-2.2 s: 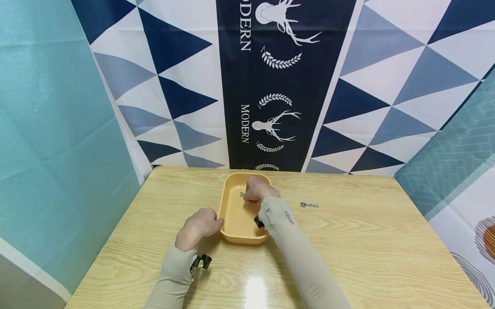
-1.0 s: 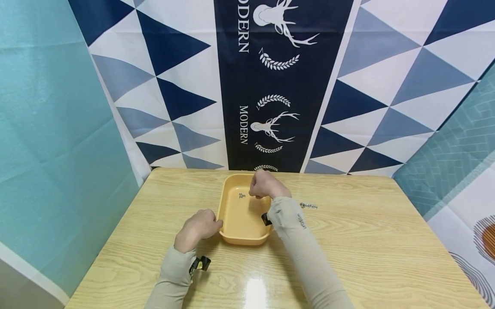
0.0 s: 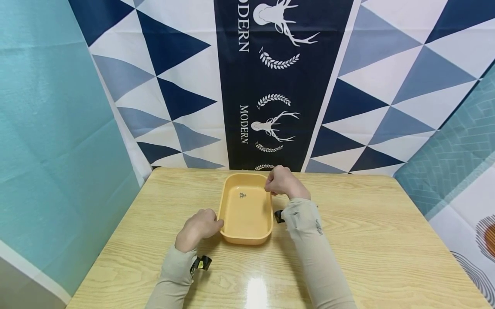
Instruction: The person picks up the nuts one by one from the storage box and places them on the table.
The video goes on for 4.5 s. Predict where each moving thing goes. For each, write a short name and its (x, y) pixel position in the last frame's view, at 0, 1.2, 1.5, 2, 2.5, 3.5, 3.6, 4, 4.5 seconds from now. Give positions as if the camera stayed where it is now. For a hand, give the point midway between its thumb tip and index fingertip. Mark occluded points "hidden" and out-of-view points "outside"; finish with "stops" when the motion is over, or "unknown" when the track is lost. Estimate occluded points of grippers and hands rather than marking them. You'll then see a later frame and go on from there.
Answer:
small silver hex nut: (265, 190) (298, 196) (307, 199) (315, 202) (319, 206) stops
right hand: (277, 189) (311, 197) (319, 199) (329, 203) stops

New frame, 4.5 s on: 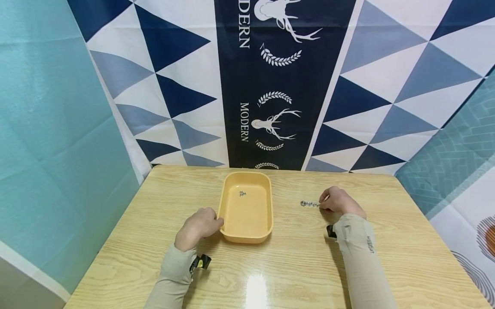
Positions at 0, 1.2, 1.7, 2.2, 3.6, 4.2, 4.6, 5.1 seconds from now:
right hand: (329, 205) (313, 185) (308, 179) (302, 168) (272, 172) (267, 175) (263, 176) (259, 179)

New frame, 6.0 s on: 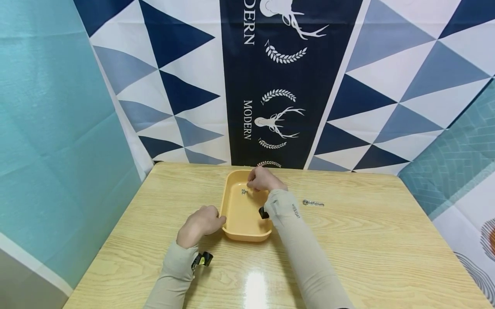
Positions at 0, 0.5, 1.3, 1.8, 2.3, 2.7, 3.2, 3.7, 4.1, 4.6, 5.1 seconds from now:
small silver hex nut: hidden hidden (245, 193) (245, 194) (247, 196) (248, 193) (248, 190) (250, 187) (252, 184) (257, 185) (267, 183)
right hand: (257, 185) (255, 187) (253, 193) (255, 194) (258, 195) (260, 194) (259, 189) (262, 187) (264, 184) (268, 183) (279, 182)

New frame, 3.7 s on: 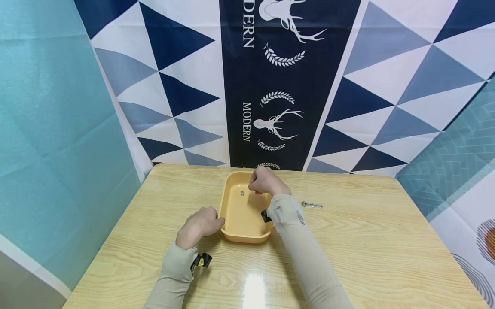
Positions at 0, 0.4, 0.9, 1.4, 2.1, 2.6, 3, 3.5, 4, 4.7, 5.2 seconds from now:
small silver hex nut: (249, 188) (251, 186) (256, 186) (266, 185) (285, 183) (298, 186) (310, 189) (320, 197) (322, 204) stops
right hand: (261, 188) (263, 185) (267, 184) (277, 183) (295, 182) (309, 185) (320, 189) (330, 197) (331, 203) (334, 207) (333, 208)

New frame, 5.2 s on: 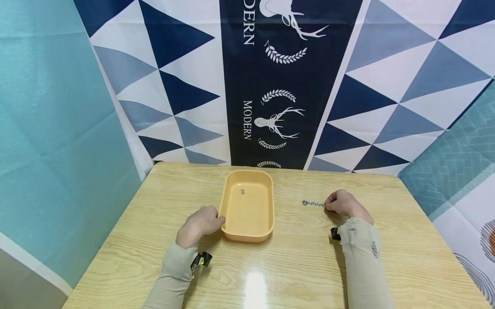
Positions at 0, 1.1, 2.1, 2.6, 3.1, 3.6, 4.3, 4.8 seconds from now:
right hand: (334, 207) (335, 199) (314, 184) (296, 183) (287, 179) (278, 175) (267, 173) (261, 176)

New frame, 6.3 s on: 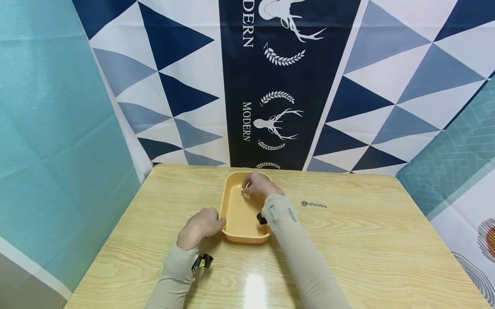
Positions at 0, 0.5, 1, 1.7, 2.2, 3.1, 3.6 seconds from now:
small silver hex nut: (243, 194) (243, 194) (243, 196) hidden hidden (247, 193) (255, 190)
right hand: (251, 191) (252, 195) (252, 196) (254, 198) (254, 201) (259, 195) (265, 189)

